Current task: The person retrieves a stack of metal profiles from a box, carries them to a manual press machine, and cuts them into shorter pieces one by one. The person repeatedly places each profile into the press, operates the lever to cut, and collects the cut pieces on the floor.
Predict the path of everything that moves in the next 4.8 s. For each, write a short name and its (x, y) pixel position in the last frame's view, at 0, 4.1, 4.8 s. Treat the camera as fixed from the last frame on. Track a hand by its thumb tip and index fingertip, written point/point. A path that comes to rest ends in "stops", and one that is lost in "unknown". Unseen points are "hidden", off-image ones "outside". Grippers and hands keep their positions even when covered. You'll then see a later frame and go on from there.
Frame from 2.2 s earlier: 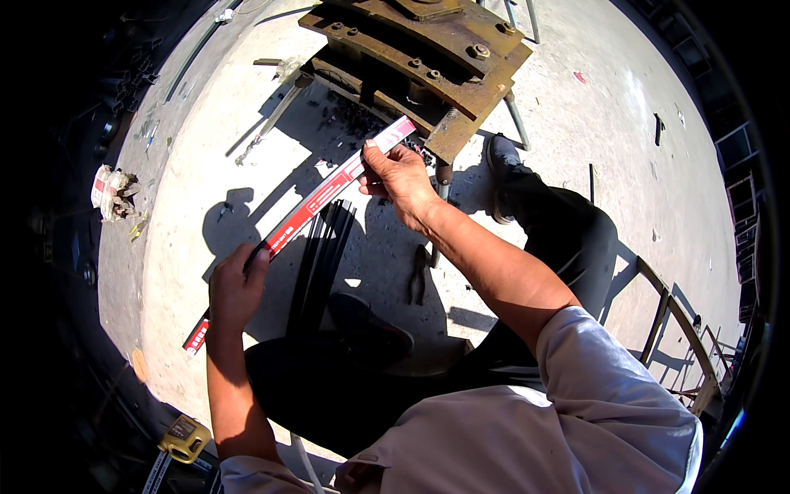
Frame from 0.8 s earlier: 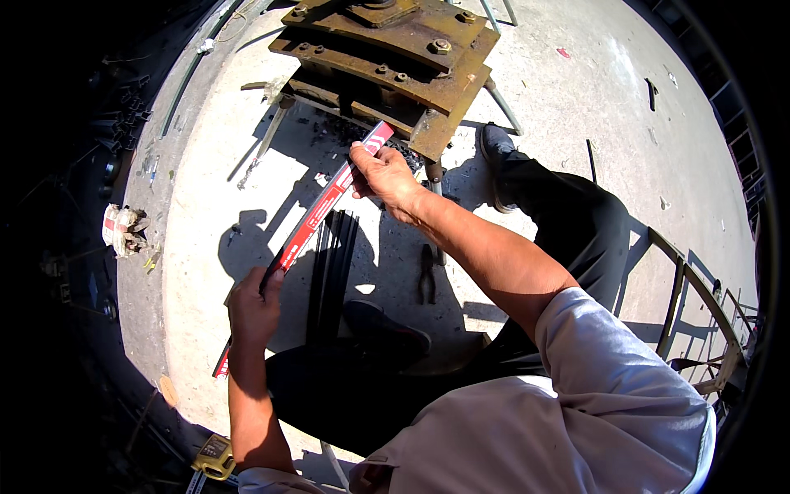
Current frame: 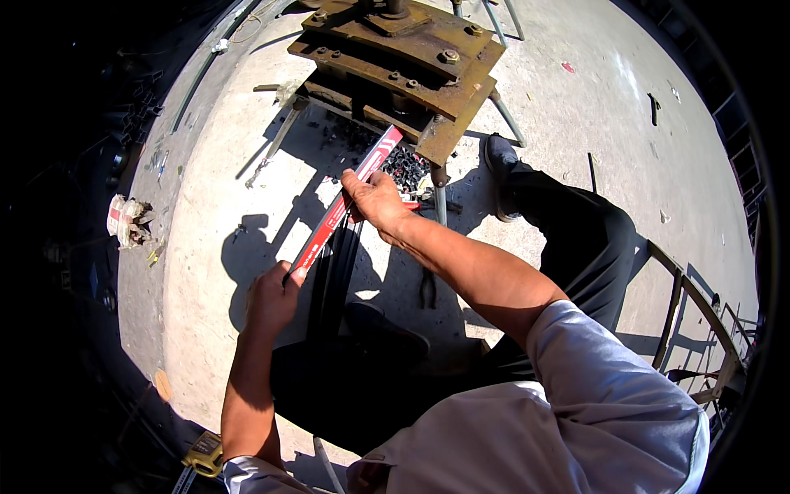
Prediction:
left hand: (304, 271)/(296, 279) (350, 221)/(327, 211) (315, 254)/(301, 242)

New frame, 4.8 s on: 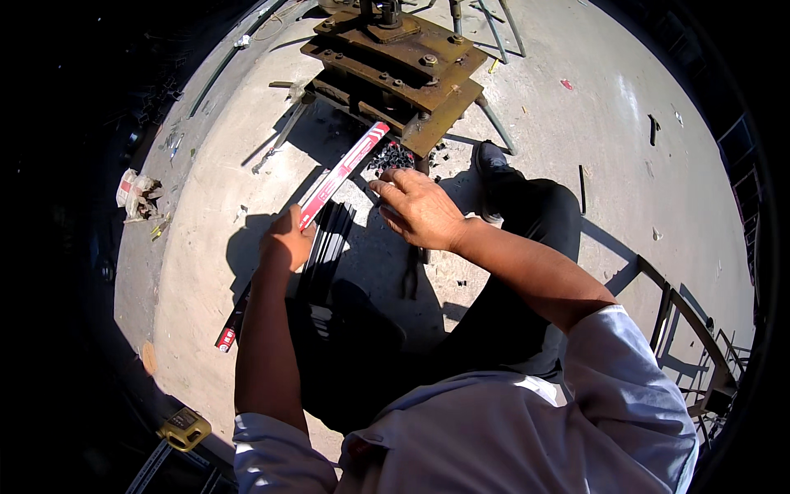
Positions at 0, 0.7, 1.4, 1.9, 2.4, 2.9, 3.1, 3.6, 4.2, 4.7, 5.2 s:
black metal profile with red label: (299, 222) (301, 181) (277, 198) (291, 209) (291, 209) (291, 212) (291, 212) (295, 216) (301, 215) (302, 214) (294, 217)
left hand: (305, 228)/(294, 217) (289, 196)/(260, 186) (281, 205)/(277, 194) (298, 209)/(292, 197) (298, 210)/(292, 198) (298, 214)/(290, 202) (300, 213)/(292, 203) (303, 214)/(297, 205) stops
right hand: (388, 213)/(376, 185) (377, 212)/(393, 208) (373, 201)/(380, 193) (342, 153)/(342, 171) (341, 151)/(338, 161) (336, 147)/(335, 159) (339, 145)/(338, 159) stops

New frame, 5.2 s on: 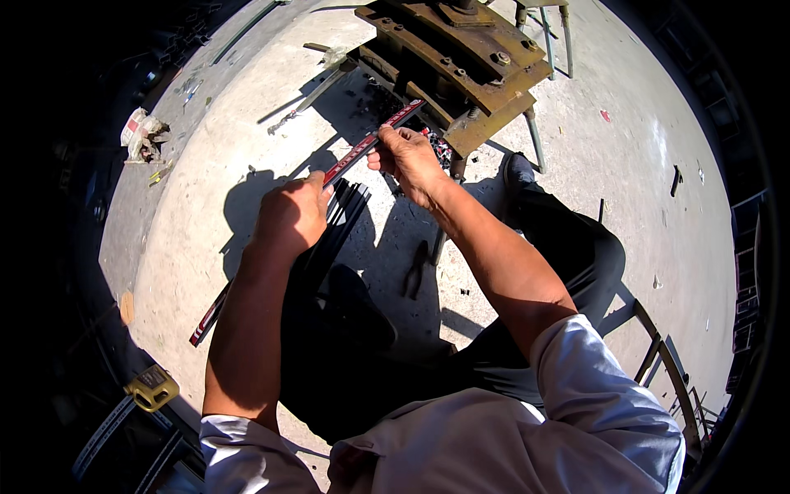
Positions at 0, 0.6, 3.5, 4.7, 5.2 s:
black metal profile with red label: (312, 193) (321, 182) (302, 202) (291, 204) (251, 242)
left hand: (326, 188)/(317, 184) (334, 180)/(325, 177) (667, 302)/(657, 300) (351, 162)/(335, 165) (277, 236)/(270, 236)
right hand: (382, 124)/(380, 138) (385, 119)/(385, 131) (662, 393)/(647, 397) unknown

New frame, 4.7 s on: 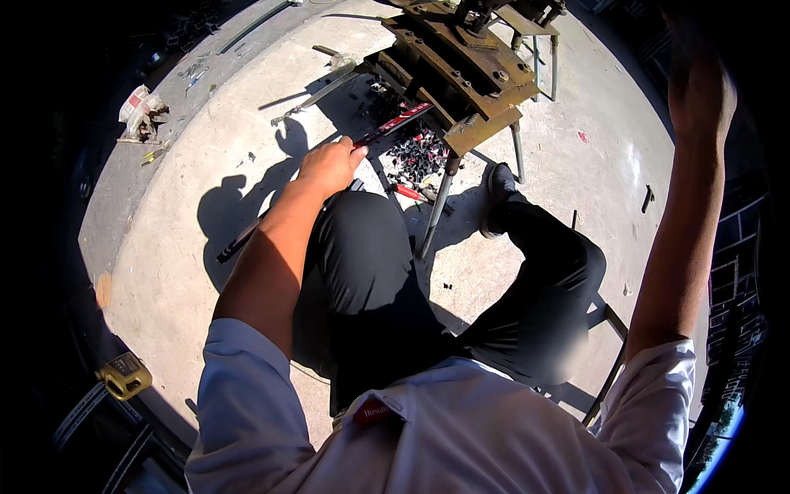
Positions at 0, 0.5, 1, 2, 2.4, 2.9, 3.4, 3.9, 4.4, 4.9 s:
black metal profile with red label: (321, 170) (265, 210) (252, 239) (263, 216) stops
black metal profile with red label: hidden (296, 240) (296, 240) (298, 230) (304, 205) (341, 186) (342, 175) (340, 166) (335, 161) (333, 157)
left hand: (364, 151)/(346, 153) (278, 217)/(271, 217) (261, 254)/(259, 250) (295, 245)/(294, 239) (308, 218)/(301, 211) (331, 202)/(328, 203) (339, 179)/(334, 184) (337, 172)/(332, 179) (335, 164)/(326, 174) (333, 161)/(324, 171)

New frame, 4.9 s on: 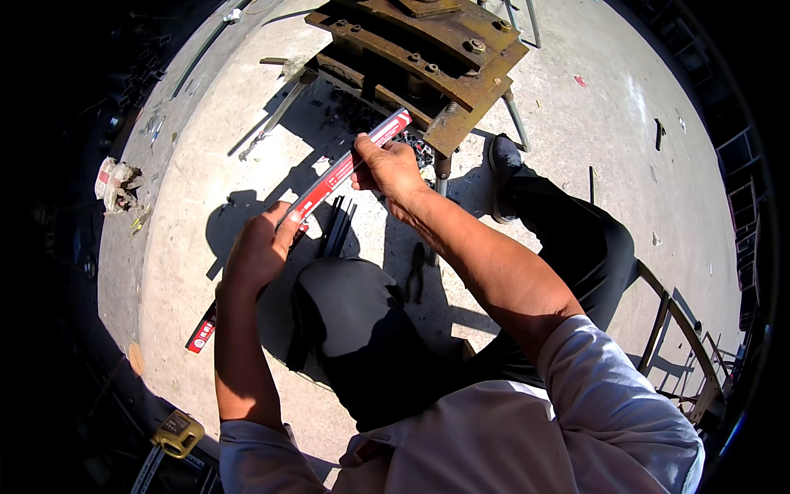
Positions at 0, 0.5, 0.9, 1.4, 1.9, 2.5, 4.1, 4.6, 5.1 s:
black metal profile with red label: (288, 220) (279, 218) (281, 217) (290, 223) (289, 217) (305, 223) (299, 232) stops
left hand: (294, 213)/(291, 223) (291, 209)/(283, 226) (294, 211)/(293, 224) (301, 216)/(299, 227) (297, 209)/(296, 220) (313, 216)/(313, 229) unknown

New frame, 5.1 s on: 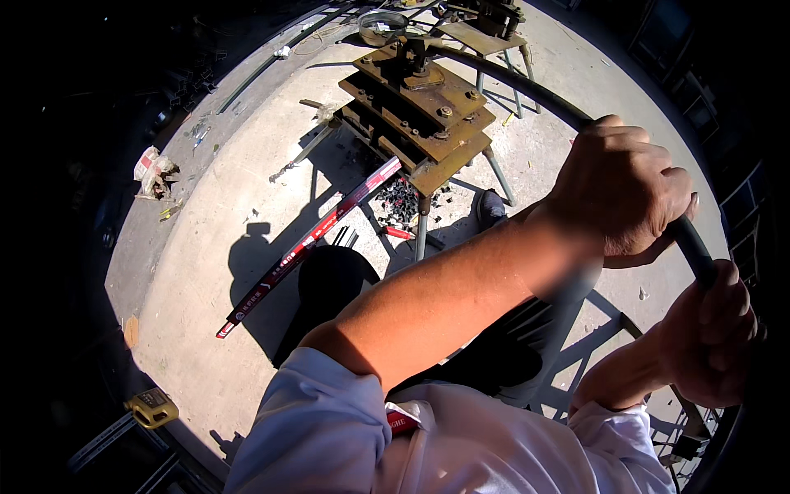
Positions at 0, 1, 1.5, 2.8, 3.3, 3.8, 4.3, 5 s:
black metal profile with red label: (309, 240) (309, 240) (305, 235) (307, 178) (282, 182) (312, 248) stops
long metal press lever: (562, 109) (543, 158) (392, 52) hidden hidden hidden hidden hidden
left hand: (686, 206)/(657, 202) (590, 262)/(615, 240) (337, 194)/(318, 183) (297, 198)/(278, 189) (295, 205)/(290, 197) (302, 260)/(302, 247) (308, 252)/(305, 236) (307, 255)/(305, 236)

